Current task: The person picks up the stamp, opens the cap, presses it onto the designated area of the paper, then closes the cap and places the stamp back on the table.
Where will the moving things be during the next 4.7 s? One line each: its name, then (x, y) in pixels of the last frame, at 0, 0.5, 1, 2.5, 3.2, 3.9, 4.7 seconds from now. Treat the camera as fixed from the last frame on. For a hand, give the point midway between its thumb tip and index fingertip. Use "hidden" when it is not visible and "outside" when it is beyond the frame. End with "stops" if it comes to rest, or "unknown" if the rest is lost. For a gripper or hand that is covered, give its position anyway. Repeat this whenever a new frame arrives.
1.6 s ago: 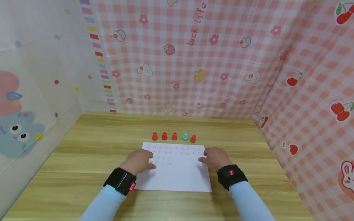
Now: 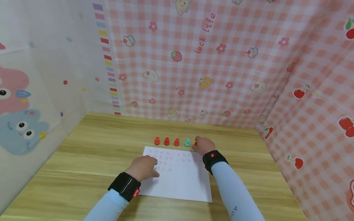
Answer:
red stamp: (196, 144) hidden hidden (194, 160) (190, 162) (183, 162) (180, 162)
left hand: (158, 169) (159, 169) (160, 168) (168, 162) (178, 163) stops
right hand: (192, 143) (194, 145) (197, 145) (191, 158) (188, 160) (181, 160) (179, 158)

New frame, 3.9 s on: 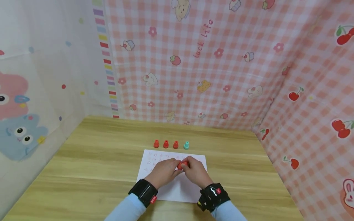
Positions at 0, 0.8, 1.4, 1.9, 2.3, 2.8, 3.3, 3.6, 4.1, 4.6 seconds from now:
red stamp: (183, 164) (180, 164) (179, 164) (180, 161) (183, 158) (183, 159) (179, 163) (178, 164) stops
red stamp cap: hidden hidden hidden (175, 163) (171, 162) (167, 161) stops
left hand: (180, 167) (178, 166) (178, 167) (177, 166) (173, 165) (170, 163) stops
right hand: (181, 163) (178, 161) (178, 162) (178, 159) (181, 155) (182, 156) (178, 162) stops

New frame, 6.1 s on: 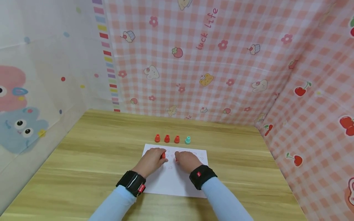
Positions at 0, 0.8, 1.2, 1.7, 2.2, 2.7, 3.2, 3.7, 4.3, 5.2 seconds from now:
red stamp: (176, 160) (183, 155) (179, 156) (175, 156) (174, 158) (172, 155) (175, 155) (189, 151) (212, 145) (219, 151)
red stamp cap: (163, 155) (166, 156) (168, 157) (169, 157) (170, 159) hidden hidden hidden hidden hidden
left hand: (167, 157) (169, 158) (171, 159) (172, 160) (174, 159) (173, 154) (174, 154) (166, 158) (158, 162) (159, 164)
right hand: (176, 158) (181, 153) (178, 153) (174, 154) (172, 155) (171, 153) (174, 152) (189, 147) (211, 142) (219, 146)

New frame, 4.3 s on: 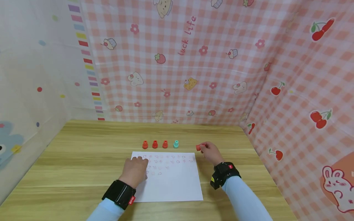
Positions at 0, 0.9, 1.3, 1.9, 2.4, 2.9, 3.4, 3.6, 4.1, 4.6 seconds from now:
red stamp: (199, 147) (207, 152) stops
right hand: (199, 144) (206, 148) (205, 149) (206, 149) (205, 140) (190, 137) (174, 140) (173, 143) (176, 142) (180, 140)

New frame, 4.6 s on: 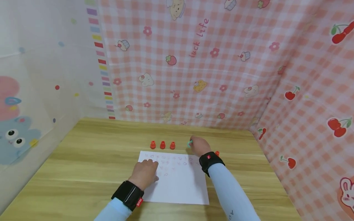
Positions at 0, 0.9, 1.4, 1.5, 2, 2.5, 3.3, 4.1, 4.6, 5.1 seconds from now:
teal stamp: (190, 143) (192, 152) (190, 159) (189, 160) (179, 168) (175, 169) (175, 166) (187, 157) (185, 159) (180, 165)
teal stamp cap: hidden hidden hidden hidden hidden hidden (172, 168) (166, 164) stops
left hand: (157, 172) (160, 166) (165, 164) (166, 163) (175, 167) (174, 172) (172, 169) (168, 167) stops
right hand: (188, 142) (191, 149) (189, 157) (188, 158) (180, 164) (175, 166) (176, 162) (187, 154) (185, 155) (180, 163)

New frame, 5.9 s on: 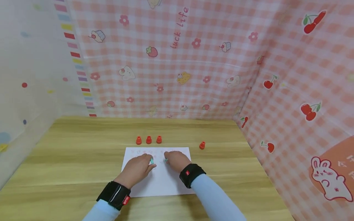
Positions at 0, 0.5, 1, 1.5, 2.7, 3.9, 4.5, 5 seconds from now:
teal stamp: (165, 160) (166, 160) (166, 160) (166, 160) (170, 152) (162, 159) stops
right hand: (166, 157) (165, 158) (165, 158) (165, 158) (168, 151) (161, 155) (158, 157) (159, 157)

